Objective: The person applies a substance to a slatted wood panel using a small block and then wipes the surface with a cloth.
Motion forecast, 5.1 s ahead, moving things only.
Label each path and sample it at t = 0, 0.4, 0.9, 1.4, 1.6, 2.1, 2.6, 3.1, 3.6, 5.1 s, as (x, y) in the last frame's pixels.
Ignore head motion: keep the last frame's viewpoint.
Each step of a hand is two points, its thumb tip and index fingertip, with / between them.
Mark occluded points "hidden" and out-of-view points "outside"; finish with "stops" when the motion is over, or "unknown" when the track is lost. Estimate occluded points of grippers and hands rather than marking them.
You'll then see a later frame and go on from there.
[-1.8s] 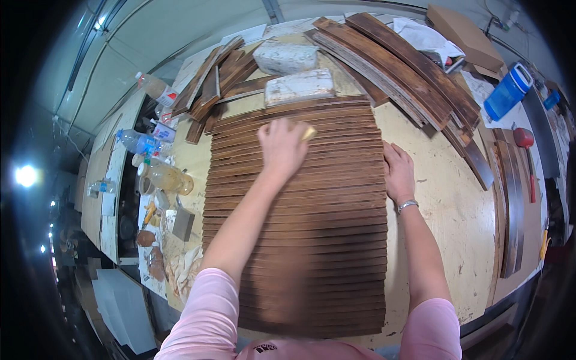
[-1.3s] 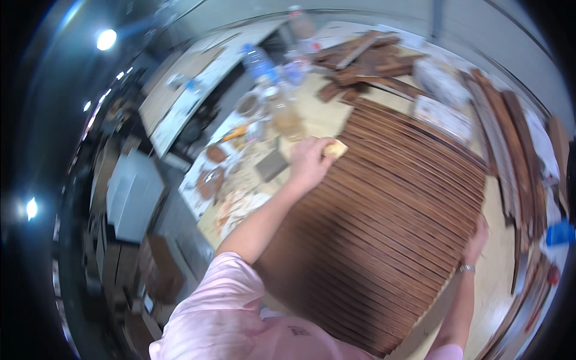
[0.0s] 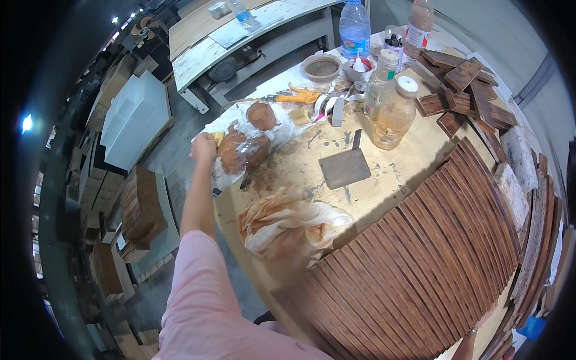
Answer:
small yellow sponge block: (216, 139) (230, 115) (454, 194) (477, 213) (479, 226) (492, 228) (482, 233) (467, 207) (434, 159) (506, 263)
left hand: (204, 137)/(205, 137) (227, 123)/(228, 124) (443, 195)/(459, 188) (469, 210)/(482, 213) (473, 218)/(484, 223) (485, 229)/(493, 234) (474, 224)/(483, 233) (458, 199)/(470, 206) (427, 157)/(441, 158) (504, 251)/(510, 261)
right hand: (488, 311)/(494, 299) (488, 299)/(490, 293) (484, 296)/(490, 287) stops

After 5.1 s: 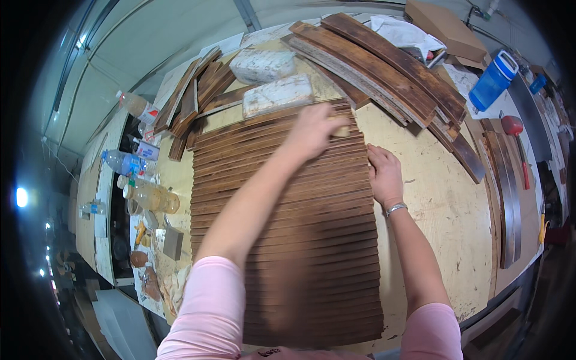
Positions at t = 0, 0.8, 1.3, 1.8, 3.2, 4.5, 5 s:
small yellow sponge block: (340, 127) (313, 106) (318, 94) (337, 90) (327, 103) (216, 135) (269, 116)
left hand: (321, 128)/(340, 122) (303, 106)/(318, 99) (307, 96)/(324, 90) (327, 91)/(341, 84) (316, 105)/(323, 94) (222, 137)/(213, 132) (265, 121)/(258, 113)
right hand: (373, 167)/(367, 150) (362, 138)/(356, 119) (359, 140)/(351, 120) (358, 140)/(349, 122) (358, 139)/(349, 123) (364, 140)/(354, 122) (370, 138)/(360, 124)

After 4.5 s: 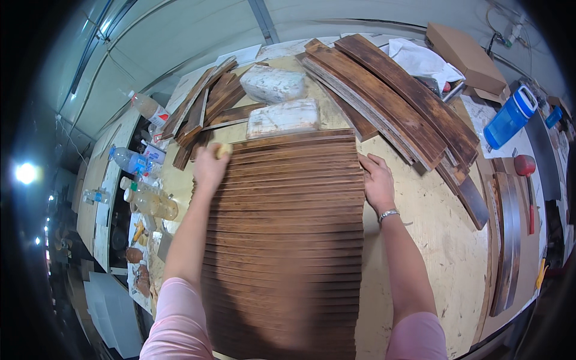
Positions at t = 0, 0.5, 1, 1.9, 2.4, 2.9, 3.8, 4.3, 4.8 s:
small yellow sponge block: (223, 150) (276, 139) (246, 135) (350, 131) (261, 137) (216, 146) (326, 127) (338, 130) (219, 149)
left hand: (228, 153)/(221, 147) (272, 144)/(266, 134) (248, 138)/(242, 132) (347, 134)/(343, 126) (268, 140)/(260, 136) (215, 147)/(210, 143) (333, 135)/(330, 126) (335, 136)/(331, 128) (225, 152)/(219, 145)
right hand: (369, 174)/(361, 154) (376, 172)/(367, 156) (367, 162)/(364, 142) (363, 162)/(358, 142) (363, 162)/(358, 142) (368, 162)/(364, 141) stops

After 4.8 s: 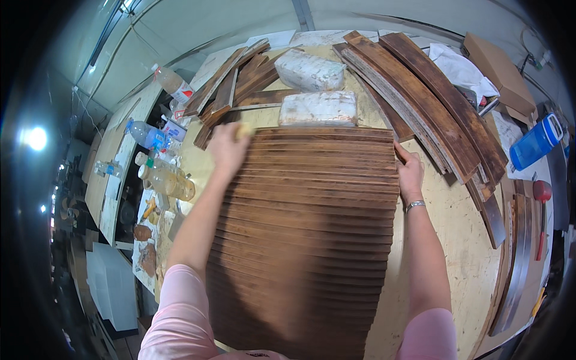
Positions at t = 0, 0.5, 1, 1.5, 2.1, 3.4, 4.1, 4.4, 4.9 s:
small yellow sponge block: (244, 131) (213, 137) (228, 135) (293, 126) (230, 152) (220, 156) (262, 153) (223, 151) (276, 171)
left hand: (250, 136)/(244, 127) (217, 141)/(212, 135) (222, 140)/(230, 128) (280, 129)/(294, 118) (220, 154)/(235, 145) (209, 160)/(221, 149) (256, 154)/(271, 146) (212, 157)/(220, 143) (263, 171)/(277, 162)

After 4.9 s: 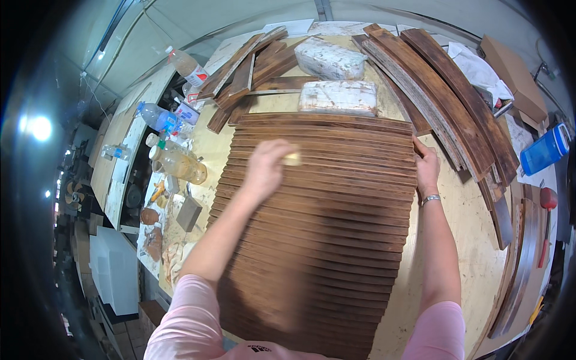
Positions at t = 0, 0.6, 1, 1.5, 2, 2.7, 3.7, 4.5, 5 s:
small yellow sponge block: (292, 157) (294, 155) (257, 157) (248, 151) (405, 166) (234, 155) (216, 154) (154, 262) (154, 261)
left hand: (279, 157)/(293, 148) (275, 158)/(290, 152) (245, 160)/(255, 151) (241, 158)/(246, 148) (397, 176)/(403, 168) (226, 161)/(231, 153) (216, 163)/(213, 153) (159, 262)/(156, 264) (185, 270)/(177, 260)
right hand: (414, 155)/(413, 134) (414, 155)/(413, 135) (414, 154)/(413, 133) (411, 154)/(411, 134) (411, 154)/(409, 134) (419, 155)/(417, 136) (419, 155)/(418, 136) (454, 209)/(454, 193) (409, 314)/(420, 291)

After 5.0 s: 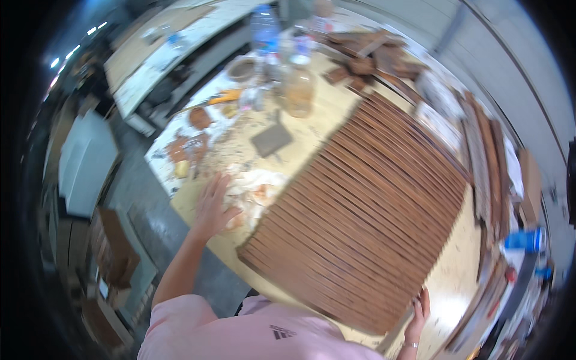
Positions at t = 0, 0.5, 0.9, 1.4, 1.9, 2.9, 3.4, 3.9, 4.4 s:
stained white cloth: (248, 196) (327, 233) (321, 264) (373, 303) (338, 282) (308, 264) (333, 269) (264, 227) (282, 254)
left hand: (228, 195)/(225, 180) (334, 245)/(342, 227) (309, 277)/(330, 281) (365, 323)/(385, 323) (325, 304)/(353, 305) (305, 288)/(328, 287) (339, 289)/(357, 285) (270, 247)/(283, 242) (287, 277)/(295, 270)
right hand: (417, 304)/(425, 289) (364, 331)/(403, 307) (357, 325)/(395, 304) (354, 321)/(393, 304) (357, 320)/(398, 303) (361, 323)/(398, 303) (362, 320)/(400, 301) (366, 320)/(402, 303) (371, 320)/(405, 303)

